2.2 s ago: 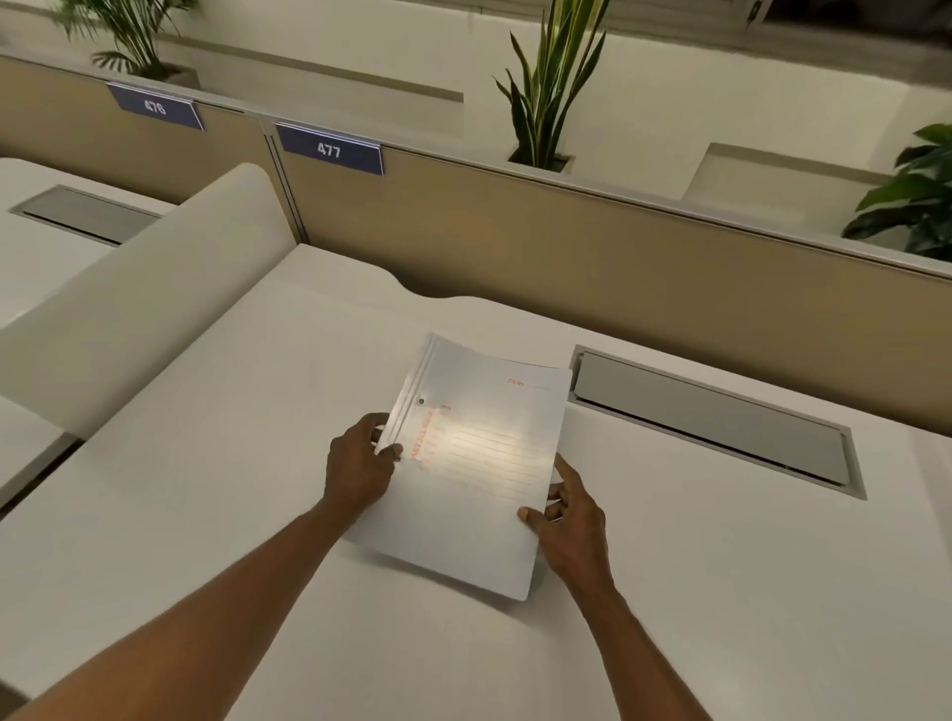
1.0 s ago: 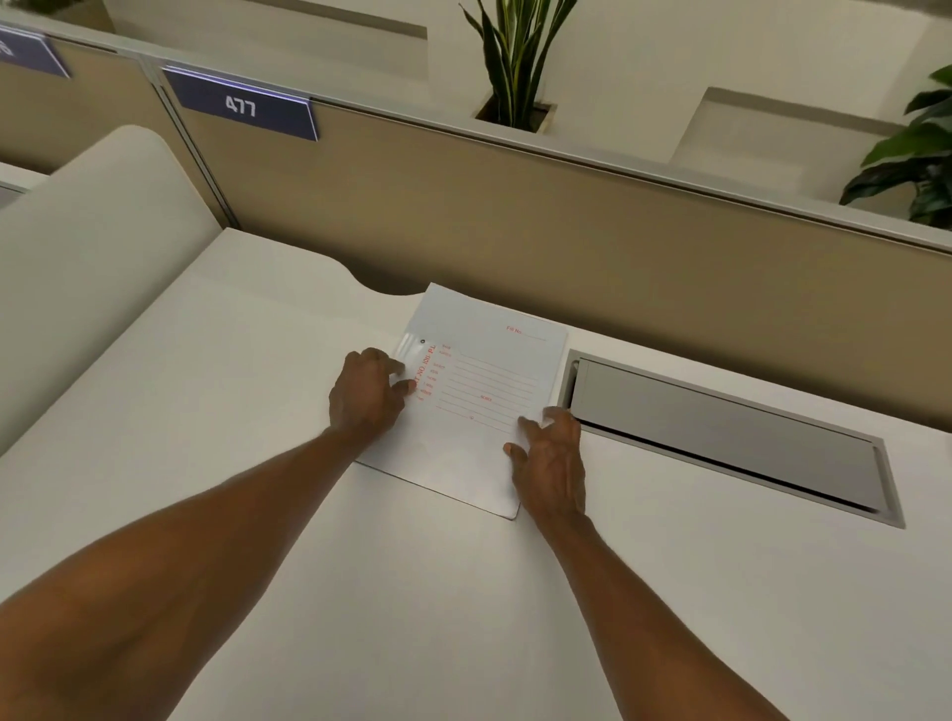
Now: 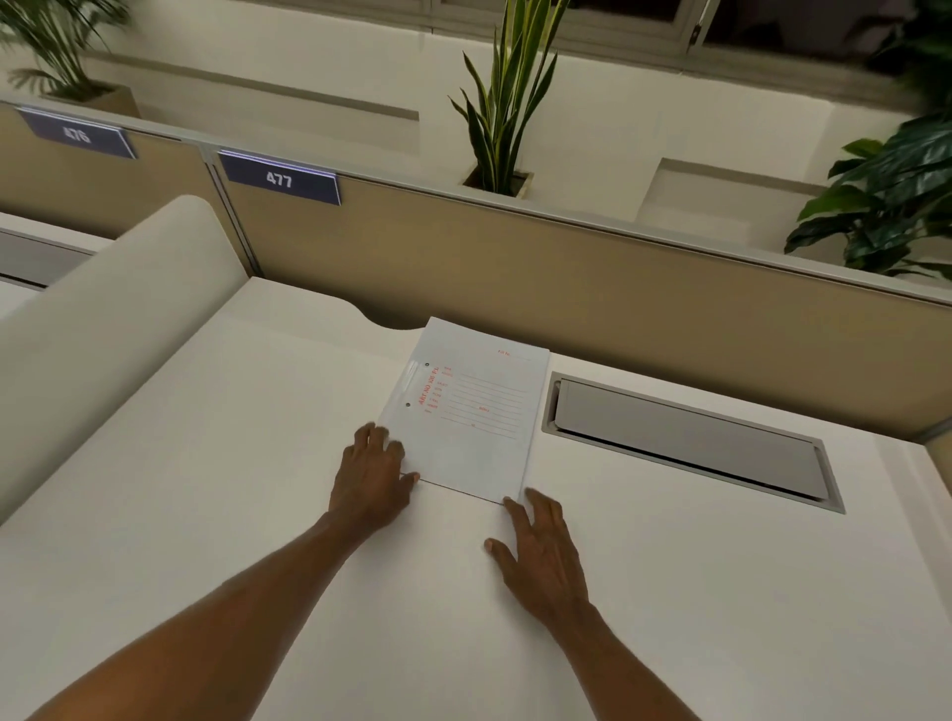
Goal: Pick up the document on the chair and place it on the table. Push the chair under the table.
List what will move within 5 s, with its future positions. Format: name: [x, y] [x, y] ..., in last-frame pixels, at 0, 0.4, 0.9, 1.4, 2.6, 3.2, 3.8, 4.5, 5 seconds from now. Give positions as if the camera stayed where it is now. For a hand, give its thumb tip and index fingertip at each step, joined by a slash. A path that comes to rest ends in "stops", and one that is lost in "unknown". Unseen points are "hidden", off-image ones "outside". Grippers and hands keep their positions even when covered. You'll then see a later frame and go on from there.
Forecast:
left hand: [415, 476]/[397, 456] [399, 647]/[388, 635] outside outside unknown
right hand: [493, 538]/[510, 498] outside/[541, 686] outside outside unknown

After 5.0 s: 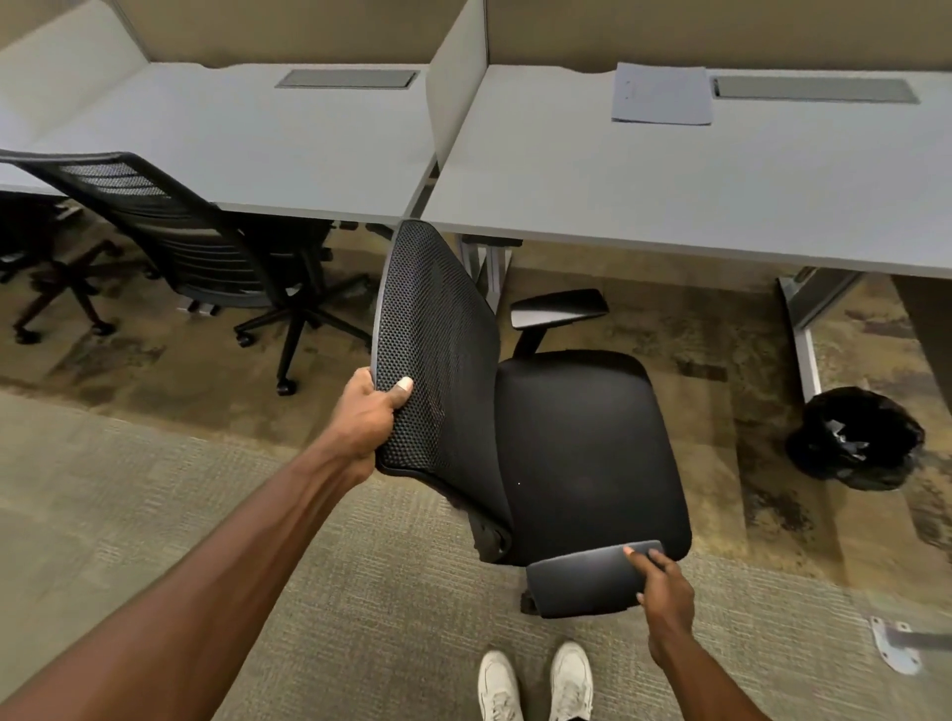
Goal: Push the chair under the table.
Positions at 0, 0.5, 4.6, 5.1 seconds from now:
black mesh-back office chair: [513, 431] [566, 413] [711, 329] [709, 325]
left hand: [405, 384]/[401, 376] [509, 390]/[501, 391] [700, 202]/[695, 199] [700, 202]/[694, 201]
right hand: [626, 554]/[644, 554] [687, 539]/[709, 534] unknown

